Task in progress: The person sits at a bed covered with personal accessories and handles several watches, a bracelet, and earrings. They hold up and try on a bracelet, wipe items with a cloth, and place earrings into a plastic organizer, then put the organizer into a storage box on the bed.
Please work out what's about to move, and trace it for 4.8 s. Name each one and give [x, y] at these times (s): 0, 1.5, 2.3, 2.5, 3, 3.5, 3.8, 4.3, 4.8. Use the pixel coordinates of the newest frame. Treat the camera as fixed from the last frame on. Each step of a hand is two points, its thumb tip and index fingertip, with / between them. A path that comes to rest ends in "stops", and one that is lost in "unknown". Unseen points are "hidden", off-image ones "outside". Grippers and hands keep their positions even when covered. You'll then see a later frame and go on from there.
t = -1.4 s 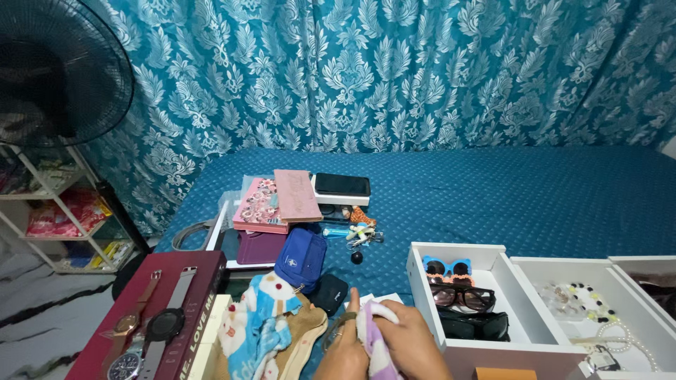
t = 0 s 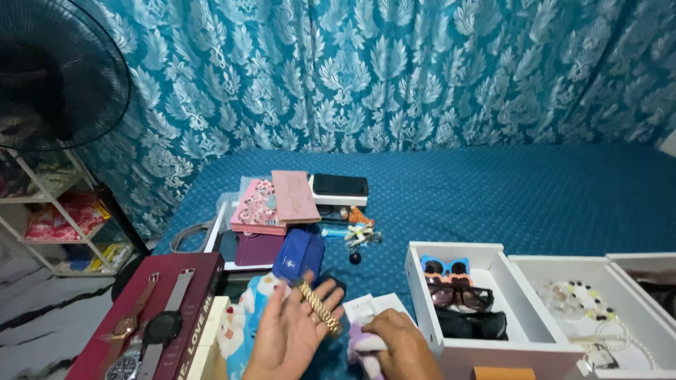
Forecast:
gold metal wristwatch: [318, 307] [338, 319] [357, 300] [359, 300] [350, 295] [352, 301] [350, 302] [360, 311] [358, 335]
purple and white striped cloth: [365, 348] [367, 361] [372, 368] stops
left hand: [290, 287]/[317, 279] [323, 294]/[332, 308] [347, 336]/[345, 291] [347, 338]/[347, 289] [352, 326]/[339, 285] [358, 328]/[342, 292] [359, 331]/[341, 292] [376, 342]/[353, 296] [334, 322]/[359, 325]
right hand: [377, 353]/[361, 329] [364, 310]/[357, 310] [386, 304]/[393, 280] [384, 305]/[396, 283] [380, 314]/[379, 298] [377, 325]/[378, 306] [375, 324]/[376, 307] [389, 325]/[394, 290] [382, 333]/[370, 320]

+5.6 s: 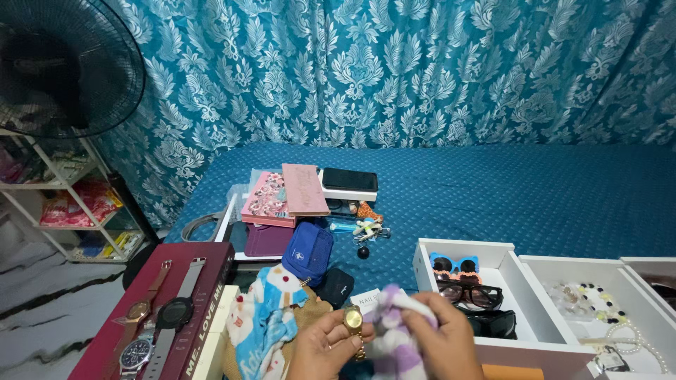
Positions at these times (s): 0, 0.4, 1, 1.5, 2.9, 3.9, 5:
gold metal wristwatch: [354, 322] hidden hidden hidden [352, 316] hidden [354, 343]
purple and white striped cloth: [396, 332] [371, 326] [384, 328] [382, 327] [384, 334] [388, 329] [375, 361]
left hand: [358, 340]/[357, 313] [368, 352]/[376, 336] [374, 357]/[379, 344] [374, 359]/[383, 347] [344, 311]/[354, 300] [357, 312]/[378, 315] [352, 344]/[356, 325]
right hand: [403, 318]/[401, 308] [372, 321]/[368, 313] [377, 321]/[375, 310] [381, 321]/[380, 314] [373, 343]/[376, 318] [384, 302]/[383, 296] [355, 326]/[348, 321]

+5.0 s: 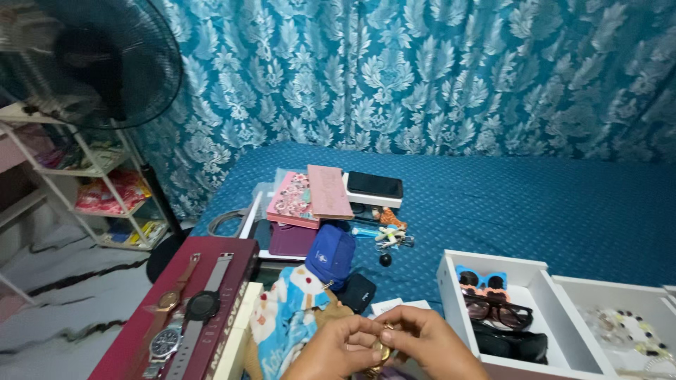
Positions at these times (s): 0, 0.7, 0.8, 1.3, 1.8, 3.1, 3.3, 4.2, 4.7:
gold metal wristwatch: [379, 351] [256, 312] [230, 302] [189, 274] [187, 280] [203, 277] stops
blue zippered pouch: [331, 254] [331, 254] [331, 254] [331, 254] [331, 254] [355, 268] [365, 277] [387, 340] [392, 334]
left hand: [378, 354]/[381, 334] [258, 327]/[251, 308] [230, 316]/[225, 300] [178, 288]/[171, 282] [165, 289]/[164, 280] [351, 308]/[332, 269] [363, 326]/[344, 289] [347, 361]/[361, 331] [352, 361]/[359, 307]
right hand: [383, 335]/[375, 329] [258, 292]/[257, 286] [231, 281]/[230, 272] [193, 257]/[193, 255] [190, 267]/[196, 258] [353, 288]/[353, 278] [364, 306]/[360, 291] [391, 362]/[390, 337] [373, 361]/[373, 354]

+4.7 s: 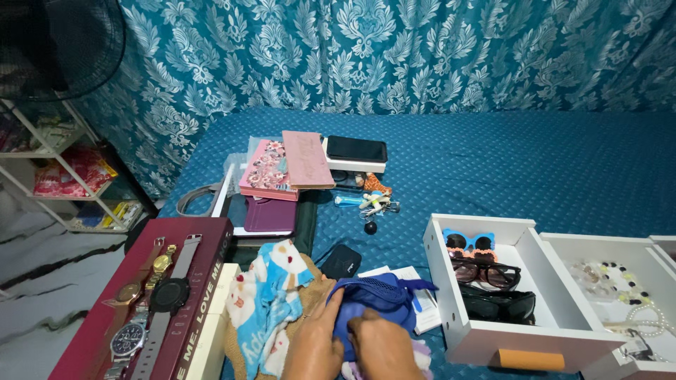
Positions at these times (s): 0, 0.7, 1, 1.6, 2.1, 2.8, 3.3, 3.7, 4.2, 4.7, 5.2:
blue zippered pouch: [376, 306] [364, 311] [360, 293] [336, 267] stops
clear plastic earring organizer: [591, 281] [591, 281] [591, 281] [591, 281] [591, 281] [591, 281] [591, 281] [578, 276] [581, 276] [610, 271] [535, 283]
left hand: [332, 341]/[337, 284] [318, 336]/[334, 286] [317, 322]/[326, 275] [376, 316]/[378, 295] [403, 330]/[401, 319] [527, 305]/[526, 308] [597, 270]/[590, 273] [581, 247]/[576, 252] [577, 244]/[576, 248] [581, 246]/[576, 251] [487, 273]/[488, 274]
right hand: [356, 337]/[356, 329] [408, 306]/[401, 303] [412, 312]/[406, 309] [416, 317]/[410, 310] [423, 327]/[419, 306] [540, 317]/[532, 309] [614, 285]/[607, 285] [600, 296]/[604, 298] [594, 277]/[602, 297] [660, 273]/[651, 275] [598, 295]/[583, 291]

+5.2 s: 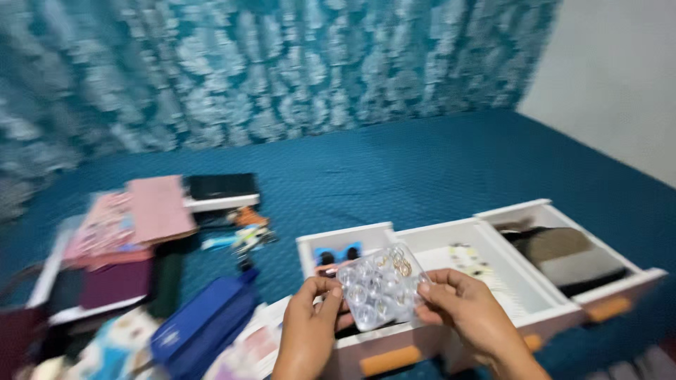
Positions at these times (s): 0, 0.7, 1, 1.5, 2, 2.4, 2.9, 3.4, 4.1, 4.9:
clear plastic earring organizer: [380, 287] outside outside outside outside outside outside outside outside outside
left hand: [336, 290]/[340, 290] outside outside outside outside outside outside outside outside outside
right hand: [424, 285]/[419, 283] outside/[277, 365] outside outside/[185, 375] outside/[183, 375] outside/[183, 374] outside/[185, 372] outside/[177, 373] outside/[185, 344] outside/[209, 369]

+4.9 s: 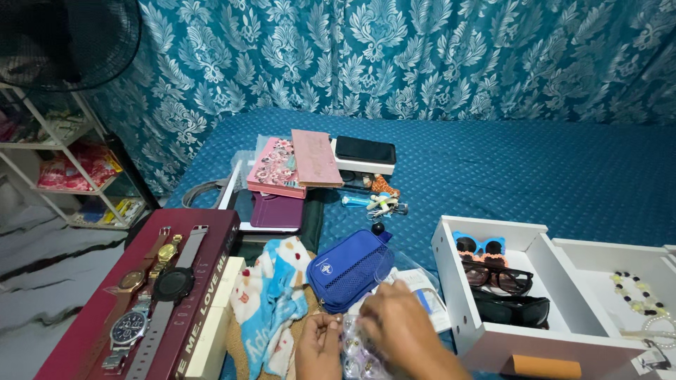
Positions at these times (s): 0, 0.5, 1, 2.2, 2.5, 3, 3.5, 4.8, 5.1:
clear plastic earring organizer: [361, 350] [354, 352] [376, 348] [375, 348] [374, 349] [377, 349] [360, 352] stops
right hand: [365, 322]/[366, 309] [349, 330]/[362, 313] [373, 312]/[376, 311] [403, 351]/[398, 330] [406, 352]/[399, 344] [414, 344]/[394, 327] [367, 329]/[359, 318] [347, 327]/[351, 316] [354, 326]/[353, 313]

